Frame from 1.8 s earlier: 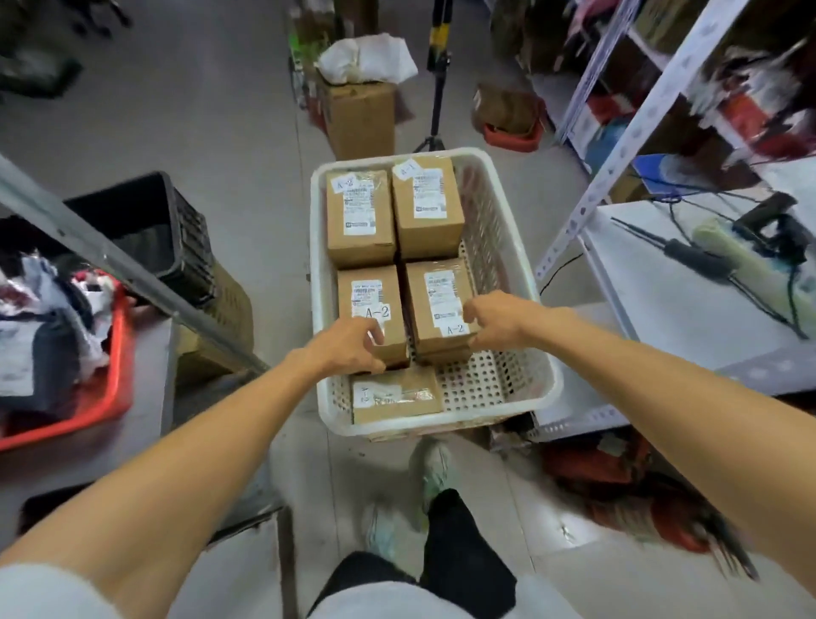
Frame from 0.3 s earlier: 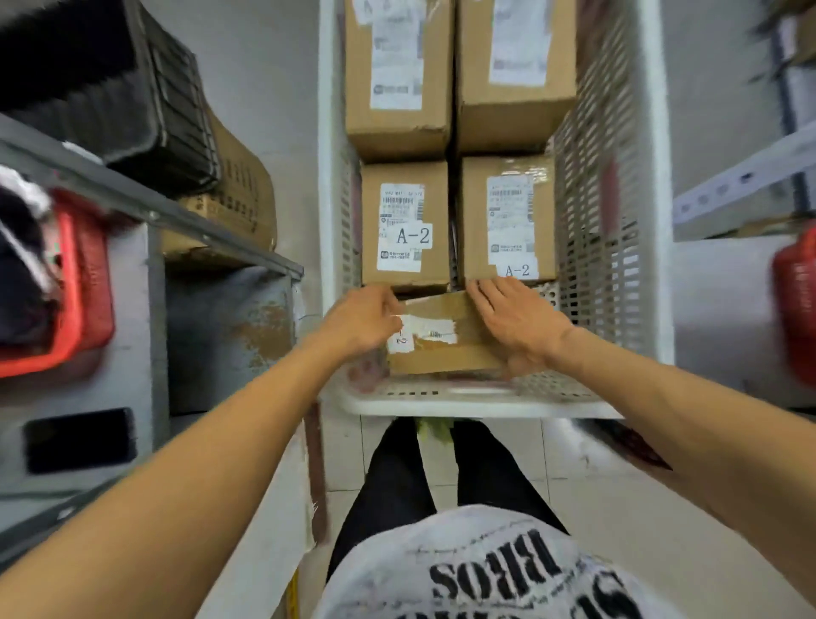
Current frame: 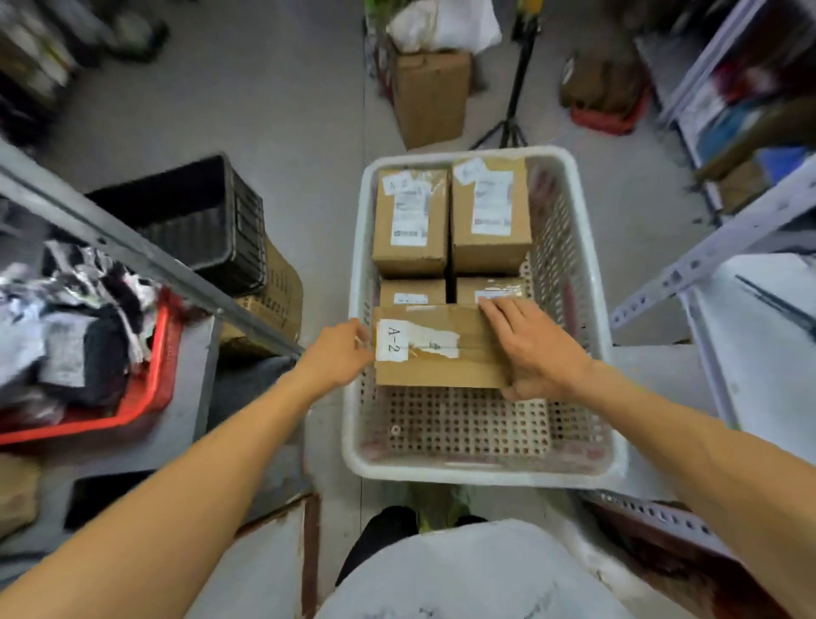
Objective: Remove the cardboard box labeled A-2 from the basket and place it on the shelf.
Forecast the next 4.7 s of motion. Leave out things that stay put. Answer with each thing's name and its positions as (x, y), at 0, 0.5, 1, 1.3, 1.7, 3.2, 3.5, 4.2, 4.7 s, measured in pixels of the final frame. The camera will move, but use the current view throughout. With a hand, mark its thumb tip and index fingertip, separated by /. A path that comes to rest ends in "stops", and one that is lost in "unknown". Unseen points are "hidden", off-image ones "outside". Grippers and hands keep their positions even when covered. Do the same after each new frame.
taped cardboard box with torn A-2 label: (441, 346) (435, 176) (422, 111) (453, 257) (561, 552) hidden hidden hidden hidden
left hand: (371, 351)/(368, 342) (390, 214)/(344, 197) (434, 175)/(361, 72) (434, 266)/(410, 131) (520, 492)/(568, 335) unknown
right hand: (499, 401)/(484, 297) (472, 279)/(526, 159) (396, 239)/(548, 145) (496, 310)/(576, 279) outside/(768, 605) unknown

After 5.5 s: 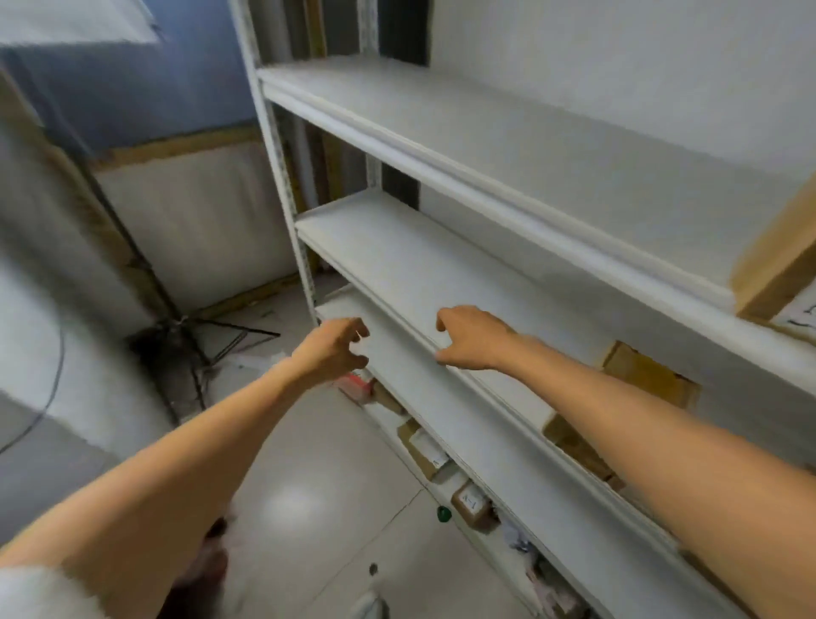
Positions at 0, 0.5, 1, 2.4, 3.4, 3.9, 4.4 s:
left hand: (367, 357)/(366, 331) outside unknown
right hand: (439, 353)/(443, 330) outside unknown

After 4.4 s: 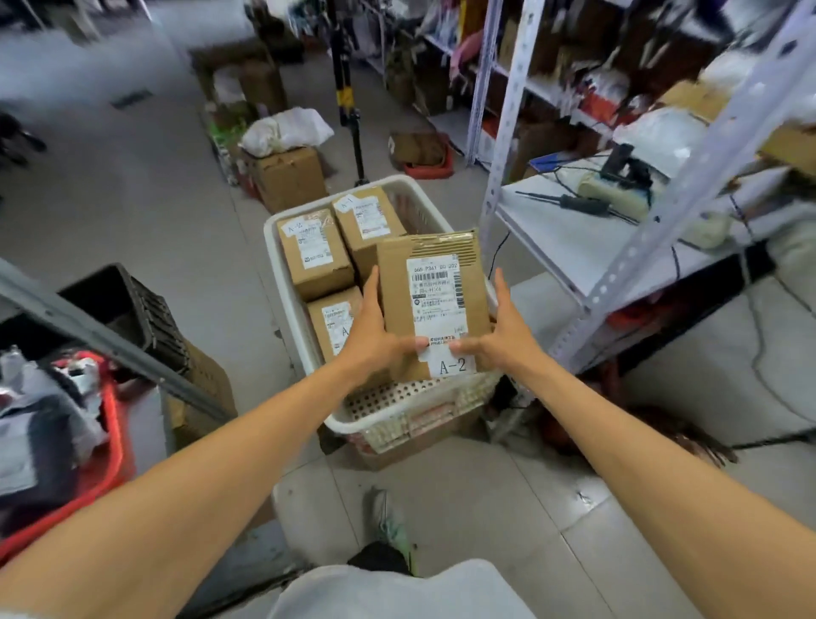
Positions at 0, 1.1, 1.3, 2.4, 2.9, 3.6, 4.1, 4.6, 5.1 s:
cardboard box labeled A-2 with loose flap: (435, 306) outside hidden hidden hidden hidden hidden hidden hidden
left hand: (434, 342)/(379, 266) outside unknown

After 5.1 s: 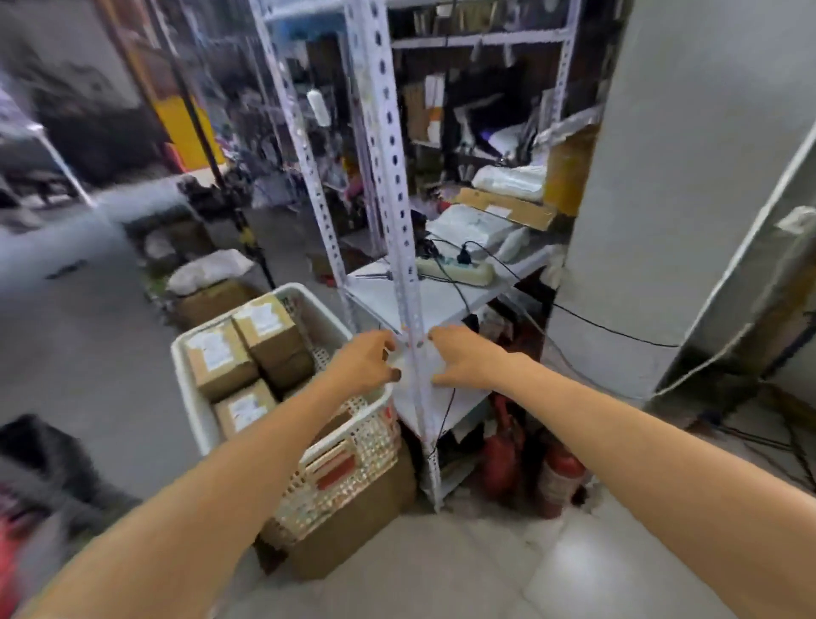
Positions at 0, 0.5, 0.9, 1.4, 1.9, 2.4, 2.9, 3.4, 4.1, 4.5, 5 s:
cardboard box with large A-2 sticker: (247, 412) (247, 412) (247, 412) (247, 412) (247, 412) (245, 412) (272, 418) (274, 388) (242, 276) (260, 297) (347, 359)
left hand: (399, 373)/(393, 348) (248, 385)/(239, 371) (238, 388)/(231, 377) (232, 365)/(218, 358) (250, 414)/(230, 406) (269, 417)/(230, 405) (278, 432)/(248, 429) (273, 402)/(240, 390) (224, 296)/(198, 251) (244, 323)/(199, 255) (324, 390)/(297, 293)
right hand: (431, 378)/(435, 348) (281, 368)/(281, 346) (268, 359)/(267, 341) (266, 343)/(261, 329) (275, 389)/(279, 377) (266, 427)/(273, 408) (283, 423)/(291, 398) (281, 398)/(285, 366) (239, 298)/(264, 245) (254, 325)/(292, 252) (338, 392)/(389, 308)

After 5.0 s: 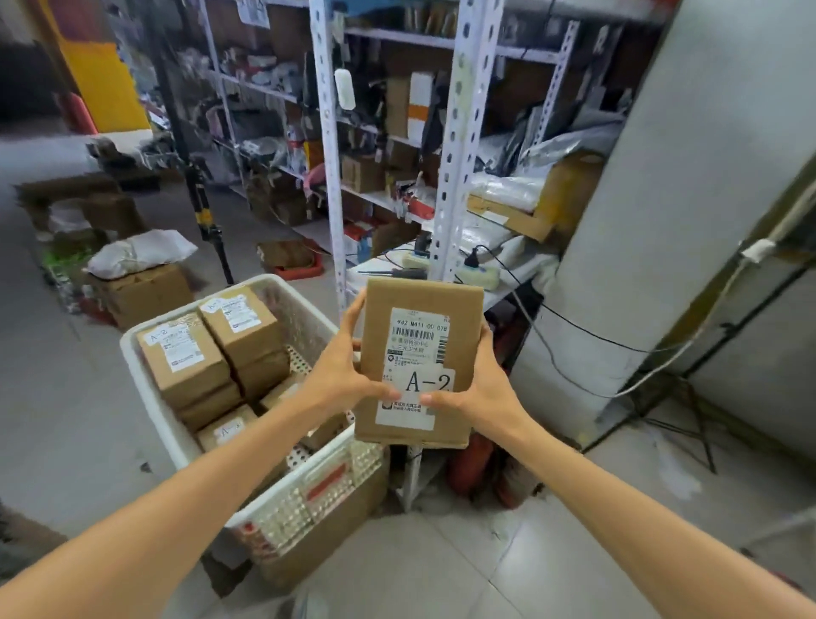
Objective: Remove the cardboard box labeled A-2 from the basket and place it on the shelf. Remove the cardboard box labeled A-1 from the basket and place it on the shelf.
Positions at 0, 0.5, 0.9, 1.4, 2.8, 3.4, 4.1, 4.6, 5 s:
cardboard box with large A-2 sticker: (420, 364) (640, 353) outside outside outside outside outside hidden hidden
left hand: (400, 396)/(369, 289) (601, 377)/(610, 288) outside outside outside outside outside (609, 401)/(597, 373) (397, 414)/(384, 391)
right hand: (418, 399)/(465, 312) (632, 408)/(734, 342) outside outside outside outside outside (660, 411)/(648, 380) (458, 402)/(446, 375)

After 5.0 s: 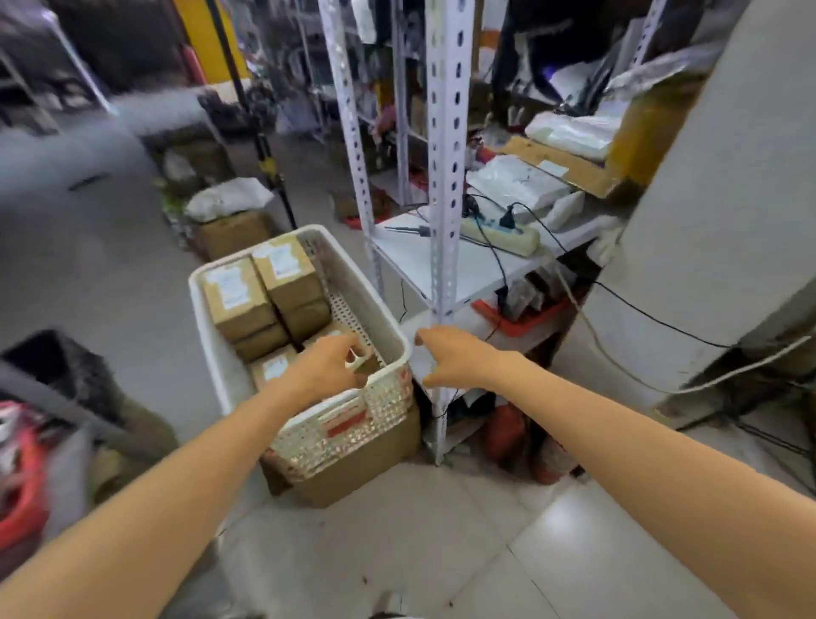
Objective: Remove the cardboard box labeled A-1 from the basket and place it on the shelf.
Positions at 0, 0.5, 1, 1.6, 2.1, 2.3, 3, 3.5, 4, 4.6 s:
small cardboard box labeled A-2: (347, 350) (347, 350) (347, 350) (332, 349) (348, 370) (348, 371) (289, 300) (301, 317) (498, 392) outside
left hand: (368, 378)/(361, 353) (275, 371)/(267, 354) (289, 338)/(280, 330) (334, 375)/(319, 373) (347, 385)/(316, 376) (347, 384)/(316, 373) (273, 305)/(239, 278) (280, 341)/(239, 269) (484, 416)/(454, 320) outside
right hand: (427, 374)/(424, 344) (331, 348)/(331, 325) (328, 323)/(327, 310) (345, 358)/(348, 343) (349, 378)/(361, 352) (346, 376)/(358, 347) (286, 315)/(304, 274) (297, 344)/(331, 271) (508, 433)/(566, 353) outside

